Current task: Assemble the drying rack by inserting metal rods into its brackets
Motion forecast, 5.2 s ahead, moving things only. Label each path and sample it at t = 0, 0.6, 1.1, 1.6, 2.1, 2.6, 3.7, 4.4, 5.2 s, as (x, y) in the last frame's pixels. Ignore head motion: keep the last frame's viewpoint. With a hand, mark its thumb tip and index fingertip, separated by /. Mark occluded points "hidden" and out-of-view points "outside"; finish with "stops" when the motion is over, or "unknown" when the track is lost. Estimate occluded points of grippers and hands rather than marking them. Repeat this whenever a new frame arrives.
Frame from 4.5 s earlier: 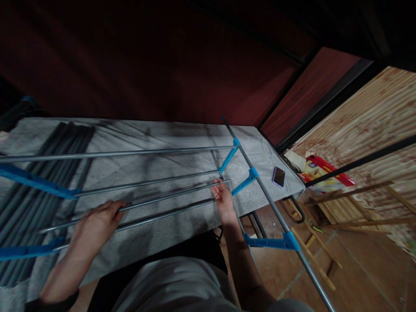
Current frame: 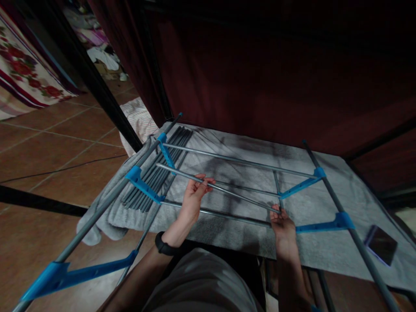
silver metal rod: (216, 187) (211, 184) (206, 183) (201, 180) (203, 181) (202, 181) (198, 178) (196, 178) (193, 174)
left hand: (207, 182)/(204, 177) (207, 181)/(204, 177) (204, 179)/(200, 176) (209, 182)/(201, 176) (210, 182)/(205, 180) (219, 187)/(212, 178) (217, 185)/(212, 177) (219, 186)/(213, 178) (221, 188)/(217, 177)
right hand: (280, 212)/(283, 211) (274, 208)/(278, 207) (270, 206)/(274, 205) (271, 203)/(273, 203) (273, 204)/(275, 205) (269, 204)/(270, 203) (262, 203)/(263, 204) (256, 204)/(257, 204) (243, 207)/(240, 207)

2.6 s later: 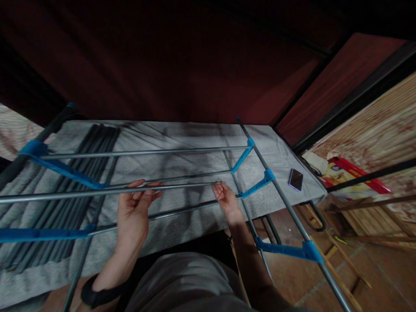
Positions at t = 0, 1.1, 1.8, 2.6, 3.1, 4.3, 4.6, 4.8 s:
silver metal rod: (135, 190) (129, 189) (123, 190) (116, 187) (112, 172) (154, 121) (179, 120) (190, 142)
left hand: (153, 191)/(143, 183) (151, 190)/(143, 183) (153, 191)/(145, 183) (157, 191)/(150, 180) (156, 189)/(149, 178) (167, 196)/(166, 185) (163, 198)/(163, 185) (162, 199)/(162, 190)
right hand: (222, 184)/(222, 183) (216, 186)/(217, 186) (210, 189)/(211, 189) (197, 198)/(196, 198) (188, 211)/(187, 213) (173, 229)/(170, 229) (178, 224)/(175, 224) (180, 221)/(178, 219)

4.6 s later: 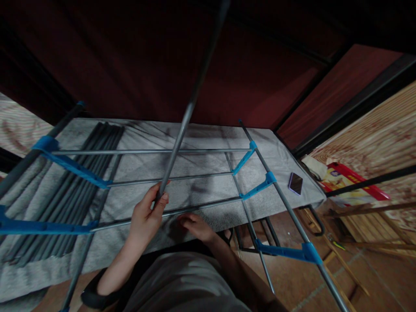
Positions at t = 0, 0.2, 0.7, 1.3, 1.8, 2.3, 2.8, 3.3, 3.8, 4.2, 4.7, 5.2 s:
silver metal rod: (186, 121) (195, 142) (187, 175) (181, 197) (179, 208) (176, 206) (179, 199) (173, 198) (170, 198) (169, 197) stops
left hand: (168, 196)/(168, 184) (166, 197)/(166, 188) (162, 202)/(163, 195) (162, 212)/(166, 206) (164, 216)/(170, 209) (162, 214)/(167, 208) (151, 209)/(154, 207) (139, 208)/(144, 205) (128, 207)/(130, 204) (124, 208)/(125, 205) (120, 208)/(122, 203) (122, 201)/(121, 200)
right hand: (179, 223)/(177, 223) (181, 220)/(179, 218) (189, 209)/(187, 210) (207, 197)/(204, 194) (217, 194)/(217, 190) (225, 188)/(225, 189) (227, 189)/(227, 189) (231, 186)/(231, 187) (235, 187)/(236, 186) stops

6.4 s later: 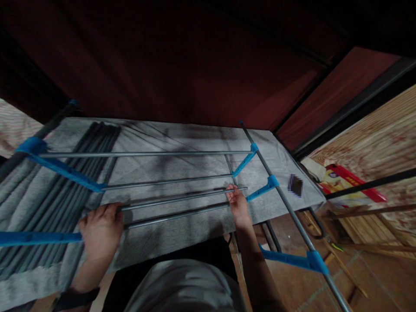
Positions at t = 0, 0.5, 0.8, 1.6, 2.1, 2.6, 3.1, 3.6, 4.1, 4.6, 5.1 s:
silver metal rod: (179, 198) (182, 197) (182, 197) (181, 198) (176, 197) (173, 198) (171, 198) (172, 199) (171, 199) (170, 199) (174, 200)
right hand: (234, 188)/(235, 187) (235, 187)/(236, 188) (236, 187)/(236, 187) (235, 187)/(235, 187) (232, 188)/(233, 188) (234, 189)/(234, 187) (234, 188)/(235, 188) (234, 188)/(234, 188) (234, 188)/(234, 187) (237, 189)/(238, 187) (242, 190)/(239, 188)

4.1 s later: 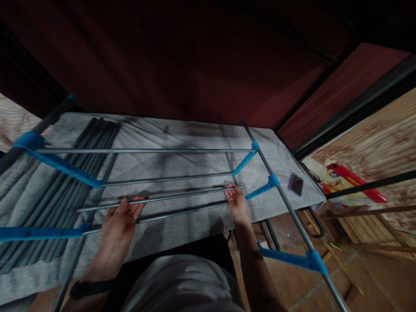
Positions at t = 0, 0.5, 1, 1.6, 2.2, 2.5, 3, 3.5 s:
silver metal rod: (170, 197) (170, 197) (174, 198) (180, 199) (176, 197) stops
left hand: (129, 201)/(125, 206) (106, 205)/(106, 201) (90, 208)/(88, 203) (108, 201)/(108, 204) (135, 198)/(138, 200) (142, 199)/(139, 198) (149, 199)/(146, 196) (154, 197)/(150, 195)
right hand: (234, 186)/(235, 186) (238, 187)/(238, 186) (242, 188)/(240, 186) (238, 190)/(237, 189) (235, 190)/(235, 189) (234, 190)/(234, 189) (235, 188)/(235, 189) (232, 191)/(233, 189)

